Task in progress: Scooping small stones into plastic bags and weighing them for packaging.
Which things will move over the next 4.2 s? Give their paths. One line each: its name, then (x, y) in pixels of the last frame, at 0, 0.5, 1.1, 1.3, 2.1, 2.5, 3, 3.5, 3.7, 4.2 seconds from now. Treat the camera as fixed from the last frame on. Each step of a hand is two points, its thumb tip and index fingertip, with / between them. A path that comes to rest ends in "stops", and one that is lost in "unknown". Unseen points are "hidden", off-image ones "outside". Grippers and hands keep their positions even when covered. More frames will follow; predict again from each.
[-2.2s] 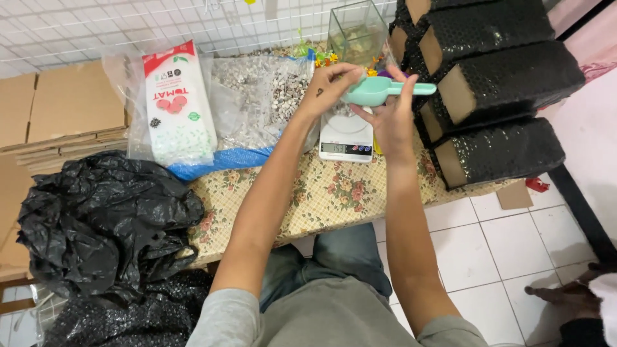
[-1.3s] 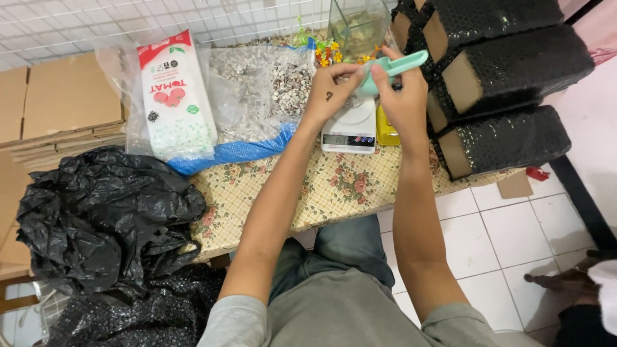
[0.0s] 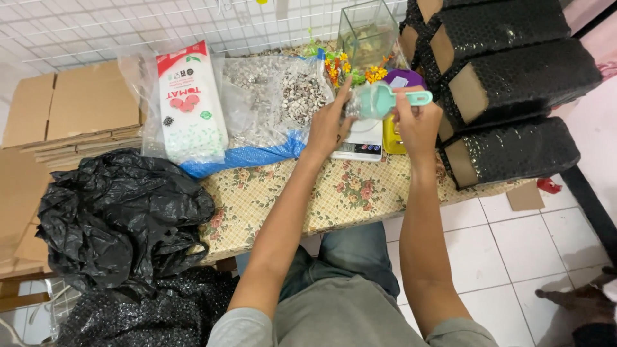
mint green plastic scoop: (388, 99) (394, 99) (430, 82) (387, 81) (419, 89) (421, 98) (400, 96) (397, 93) (390, 98) (392, 99)
small clear bag of stones: (360, 102) (363, 102) (360, 99) (360, 99) (360, 99) (377, 89) (376, 96) (372, 95) (367, 99) (364, 100)
left hand: (356, 119)/(350, 76) (356, 110)/(359, 93) (292, 96)/(292, 85) (266, 97)/(276, 90) (294, 100)/(302, 94) (394, 77)/(382, 66) (390, 74)/(392, 76) (357, 103)/(361, 83) (368, 118)/(359, 90) (362, 115)/(355, 85)
right hand: (399, 98)/(391, 94) (415, 101)/(408, 96) (457, 86)/(446, 81) (410, 85)/(405, 77) (436, 98)/(435, 88) (444, 97)/(437, 95) (415, 93)/(403, 91) (405, 92)/(407, 83) (390, 98)/(387, 92) (408, 96)/(398, 94)

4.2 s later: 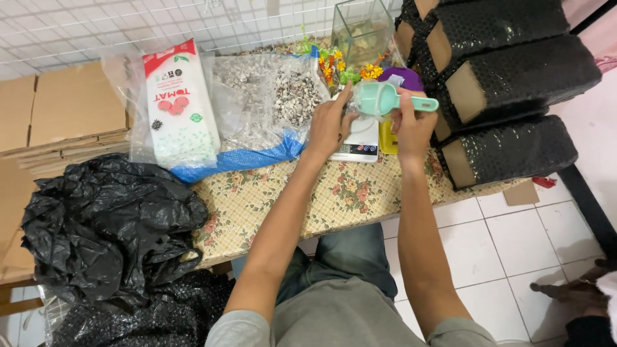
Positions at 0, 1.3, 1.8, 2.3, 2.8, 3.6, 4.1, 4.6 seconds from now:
mint green plastic scoop: (389, 98) (410, 97) (393, 88) (318, 98) (410, 82) (405, 99) (390, 98) (373, 106)
small clear bag of stones: (360, 100) (361, 98) (348, 99) (348, 99) (348, 99) (374, 94) (373, 99) (361, 109)
left hand: (357, 114)/(350, 83) (354, 116)/(361, 106) (286, 91)/(287, 80) (254, 92)/(262, 86) (256, 93)/(264, 86) (380, 74)/(375, 85) (362, 81)/(367, 74) (356, 118)/(354, 94)
right hand: (405, 96)/(395, 93) (440, 99)/(426, 94) (426, 93)/(414, 85) (322, 113)/(317, 95) (451, 93)/(433, 81) (424, 95)/(409, 96) (401, 92)/(401, 85) (370, 116)/(364, 106)

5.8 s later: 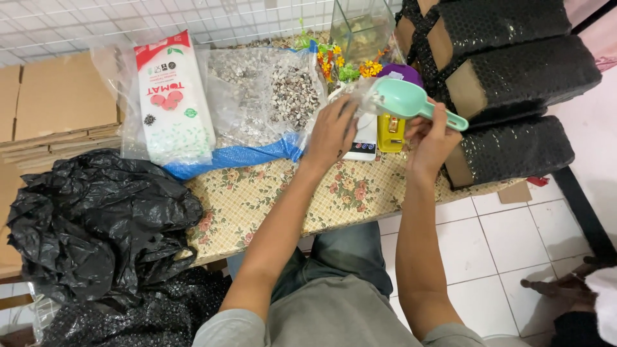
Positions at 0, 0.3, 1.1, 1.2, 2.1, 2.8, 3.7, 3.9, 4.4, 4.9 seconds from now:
mint green plastic scoop: (410, 101) (429, 90) (351, 85) (372, 84) (374, 96) (369, 95) (377, 99) (380, 99) (429, 91) (344, 85)
small clear bag of stones: (360, 97) (365, 92) (343, 103) (343, 103) (359, 96) (357, 103) (357, 100) (356, 100) (367, 99) (347, 107)
left hand: (354, 121)/(363, 109) (341, 111)/(357, 99) (260, 91)/(267, 84) (261, 91)/(269, 84) (351, 108)/(349, 68) (350, 114)/(348, 79) (343, 111)/(347, 76) (343, 106)/(347, 78) (333, 102)/(342, 74) (257, 89)/(261, 80)
right hand: (440, 106)/(427, 99) (461, 99)/(447, 89) (363, 93)/(362, 80) (394, 90)/(389, 78) (383, 99)/(379, 92) (376, 106)/(372, 104) (402, 96)/(387, 100) (409, 102)/(395, 105) (465, 98)/(449, 98) (367, 87)/(360, 84)

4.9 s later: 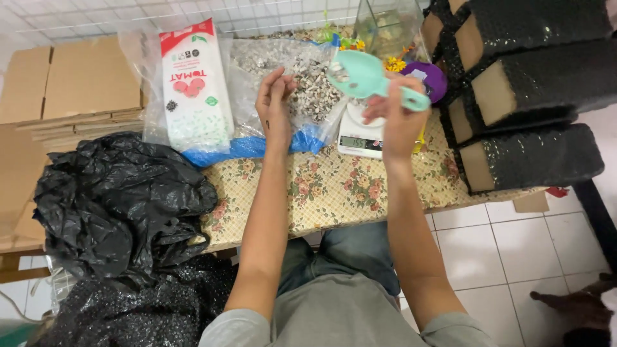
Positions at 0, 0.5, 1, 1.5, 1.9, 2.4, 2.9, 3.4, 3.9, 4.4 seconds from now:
mint green plastic scoop: (370, 78) (370, 81) (449, 103) (401, 98) (397, 94) (402, 99) (400, 97) (404, 95) (410, 96) (448, 86)
left hand: (280, 78)/(284, 69) (279, 79)/(287, 72) (350, 81)/(358, 74) (369, 109)/(376, 64) (366, 108)/(371, 64) (367, 110)/(374, 70) (367, 109)/(373, 70) (367, 108)/(372, 66) (368, 104)/(377, 74) (311, 80)/(314, 66)
right hand: (394, 81)/(386, 78) (386, 92)/(383, 78) (482, 102)/(463, 104) (406, 103)/(404, 95) (400, 103)/(399, 92) (411, 99)/(409, 99) (419, 91)/(409, 100) (431, 91)/(418, 100) (441, 100)/(427, 107) (490, 90)/(468, 95)

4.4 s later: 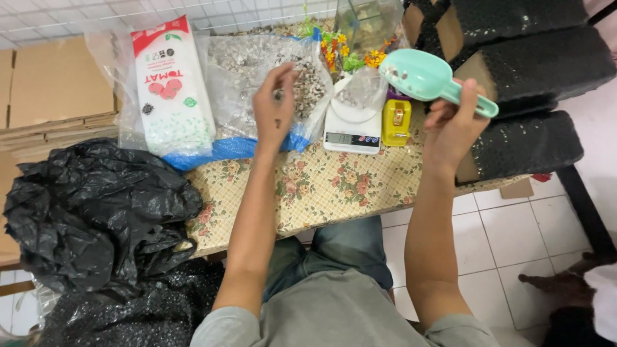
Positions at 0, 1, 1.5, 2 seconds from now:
mint green plastic scoop: (429, 79) (431, 84) (420, 99) (387, 93)
left hand: (291, 78)/(294, 63) (292, 84)/(295, 72) (387, 91)/(380, 68) (373, 80)/(379, 76)
right hand: (470, 83)/(449, 88) (470, 96)/(451, 95) (453, 101)/(434, 99) (395, 84)/(384, 74)

